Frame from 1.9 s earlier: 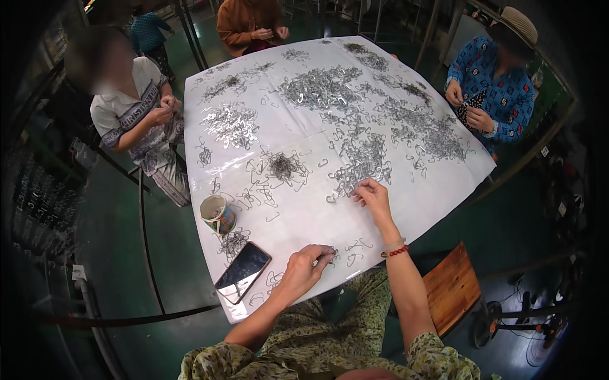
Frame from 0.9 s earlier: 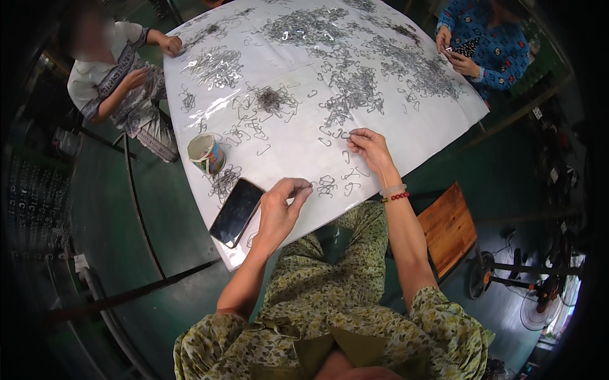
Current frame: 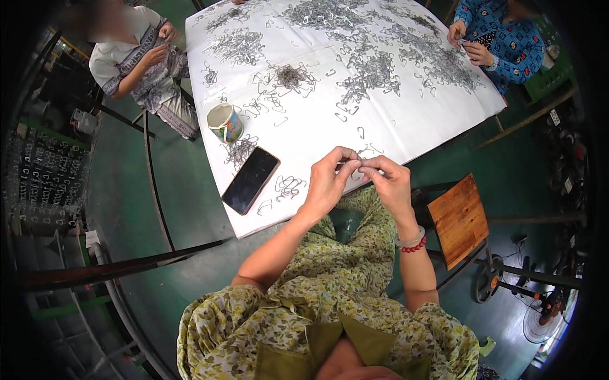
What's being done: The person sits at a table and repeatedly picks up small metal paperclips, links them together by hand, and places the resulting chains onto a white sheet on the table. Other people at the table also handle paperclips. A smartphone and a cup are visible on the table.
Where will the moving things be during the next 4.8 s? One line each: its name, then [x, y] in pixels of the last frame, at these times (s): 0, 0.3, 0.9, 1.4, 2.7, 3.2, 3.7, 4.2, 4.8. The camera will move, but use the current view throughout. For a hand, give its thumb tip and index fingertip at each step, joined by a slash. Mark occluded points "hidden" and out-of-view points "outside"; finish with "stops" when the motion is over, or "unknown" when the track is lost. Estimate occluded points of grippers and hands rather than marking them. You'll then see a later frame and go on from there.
linked metal clip chain: [360, 163] [346, 158] [347, 160] [362, 164] [367, 172] [347, 164] [350, 167] [370, 177] [387, 184]
silver hook clip: hidden [371, 134] [358, 139] [372, 160] [369, 169] hidden hidden hidden hidden
silver hook clip: [341, 117] [341, 117] [341, 117] [341, 117] [341, 117] [344, 117] [349, 145] [380, 169] [391, 178]
left hand: [355, 162]/[353, 159] [338, 158]/[337, 157] [344, 165]/[341, 159] [358, 171]/[355, 165] [362, 172]/[359, 166] [338, 168]/[336, 164] [345, 171]/[343, 165] [331, 144]/[329, 131] [329, 146]/[327, 146]
right hand: [364, 169]/[361, 165] [373, 135]/[377, 139] [362, 135]/[356, 131] [378, 158]/[378, 148] [370, 175]/[372, 167] [351, 123]/[352, 118] [358, 152]/[359, 151] [383, 176]/[386, 177] [389, 190]/[392, 192]

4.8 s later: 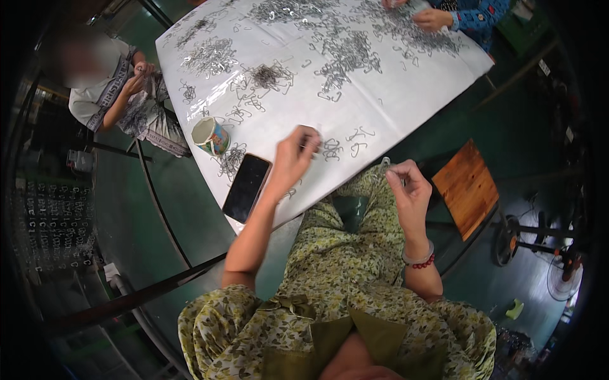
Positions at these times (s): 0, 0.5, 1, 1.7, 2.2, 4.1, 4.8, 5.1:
linked metal clip chain: [383, 168] [382, 171] [382, 177] [392, 176] [385, 186] [367, 187] [383, 173] [394, 174]
silver hook clip: hidden hidden hidden [397, 161] [396, 123] [393, 129] stops
left hand: [317, 139]/[316, 139] [378, 162]/[374, 158] [344, 157]/[346, 154] [387, 182]/[385, 174] [381, 189]/[379, 185] [364, 190]/[361, 186] [268, 110]/[270, 104] [262, 108]/[261, 107]
right hand: [386, 174]/[390, 176] [382, 179]/[388, 182] [383, 181]/[384, 184] [401, 169]/[400, 172] [400, 125]/[403, 127] [371, 171]/[371, 169] [394, 174]/[391, 171] [403, 175]/[400, 174]

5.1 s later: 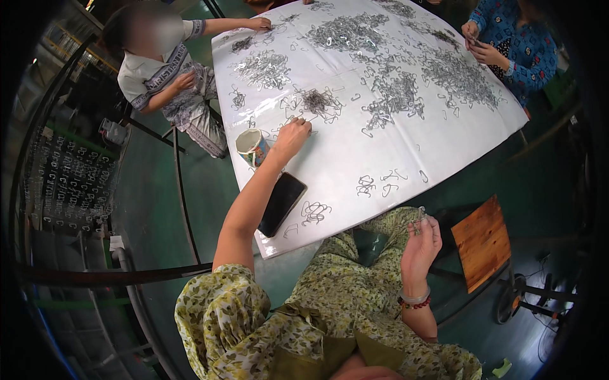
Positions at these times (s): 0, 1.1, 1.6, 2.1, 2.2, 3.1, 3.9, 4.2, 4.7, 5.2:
linked metal clip chain: [418, 220] [415, 219] [394, 223] [400, 212] [401, 211] [402, 217] [404, 219] [411, 221] stops
silver hook clip: hidden hidden [372, 131] [401, 184] [402, 201] [407, 210] hidden hidden hidden hidden
thin wire clip: hidden hidden hidden hidden hidden hidden hidden [289, 119] [410, 218] [414, 219]
left hand: [307, 132]/[306, 130] [405, 213]/[405, 211] [388, 220]/[388, 215] [393, 214]/[394, 210] [396, 216]/[396, 209] [307, 135]/[306, 132] [280, 156]/[279, 157] [300, 133]/[300, 131] [403, 216]/[404, 215] [408, 220]/[410, 215]
right hand: [425, 222]/[423, 221] [417, 221]/[416, 214] [372, 138]/[371, 138] [407, 185]/[406, 181] [409, 199]/[406, 193] [410, 213]/[414, 208] [413, 220]/[414, 213] [417, 223]/[418, 216] stops

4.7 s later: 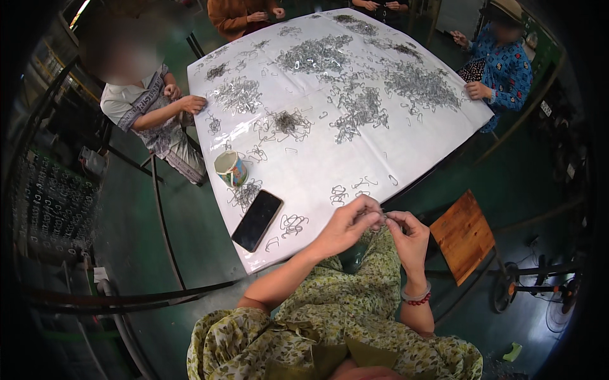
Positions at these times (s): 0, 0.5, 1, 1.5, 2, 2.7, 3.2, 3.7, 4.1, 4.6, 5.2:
linked metal clip chain: [383, 217] [387, 216] [376, 220] [377, 222] [382, 231] [387, 232] [386, 232] [385, 231] [379, 226] [383, 232] [389, 232]
left hand: [374, 213]/[375, 212] [379, 216]/[381, 211] [372, 223]/[372, 217] [373, 226]/[372, 220] [376, 233]/[378, 227] [381, 236]/[383, 229] [380, 237]/[382, 229] [380, 235]/[380, 229] [375, 232]/[375, 225] [379, 236]/[380, 229] [382, 238]/[383, 231]
right hand: [388, 220]/[389, 215] [391, 220]/[393, 213] [360, 134]/[360, 130] [365, 141]/[365, 136] [376, 152]/[372, 151] [373, 148]/[372, 143] [374, 149]/[373, 143] [365, 157]/[375, 160] [371, 142]/[374, 142] [383, 152]/[385, 151] [378, 148]/[377, 148]

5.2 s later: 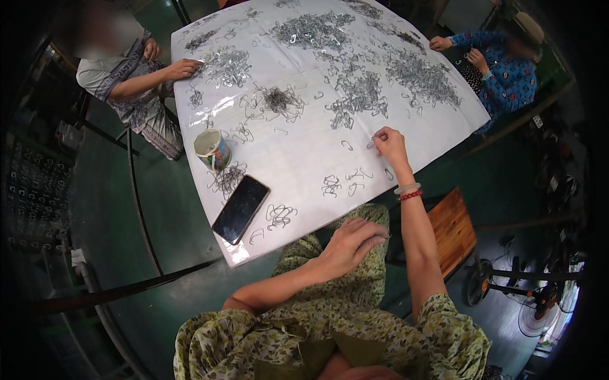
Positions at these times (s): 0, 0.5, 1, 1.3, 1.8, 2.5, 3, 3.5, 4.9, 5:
linked metal clip chain: [387, 236] [383, 240] [384, 233] [385, 220] [383, 227] [376, 217] [383, 215] [370, 216] [379, 217] [378, 214]
silver hook clip: [373, 141] [374, 138] [377, 163] [388, 212] hidden hidden hidden hidden hidden hidden
left hand: [380, 241]/[381, 234] [378, 242]/[379, 234] [378, 236]/[378, 229] [379, 226]/[377, 220] [314, 162]/[314, 151] [363, 207]/[363, 202] [378, 217]/[376, 210] [364, 219]/[362, 212] [269, 118]/[269, 115] [267, 123]/[268, 118]
right hand: [375, 139]/[373, 138] [379, 136]/[376, 133] [380, 169]/[380, 167] [389, 219]/[394, 213] [383, 227]/[396, 212] [379, 223]/[391, 210] [392, 220]/[397, 207] [347, 142]/[348, 143] [389, 213]/[389, 205] [391, 213]/[389, 207]

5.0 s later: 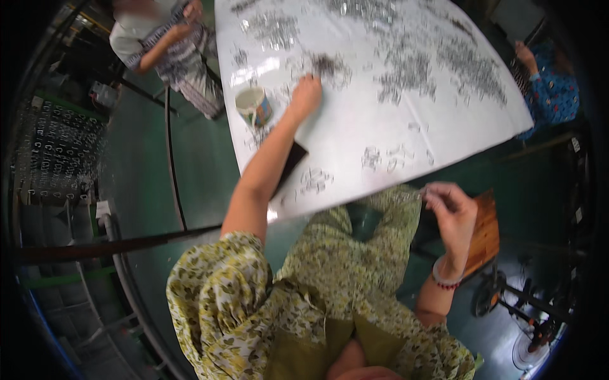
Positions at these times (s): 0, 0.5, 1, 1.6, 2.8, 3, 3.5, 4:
silver hook clip: hidden hidden hidden hidden hidden [399, 98] [386, 98] [417, 147]
left hand: [314, 87]/[315, 82] [289, 152]/[290, 149] [324, 87]/[323, 88] [393, 123]/[390, 122] [413, 195]/[415, 191] [408, 198]/[409, 193] [406, 193]/[406, 189] [418, 203]/[417, 196]
right hand: [428, 197]/[429, 189] [428, 203]/[430, 194] [425, 199]/[428, 194] [436, 186]/[437, 181] [409, 112]/[408, 112] [396, 102]/[399, 104] [388, 101]/[387, 102] [424, 148]/[422, 142]

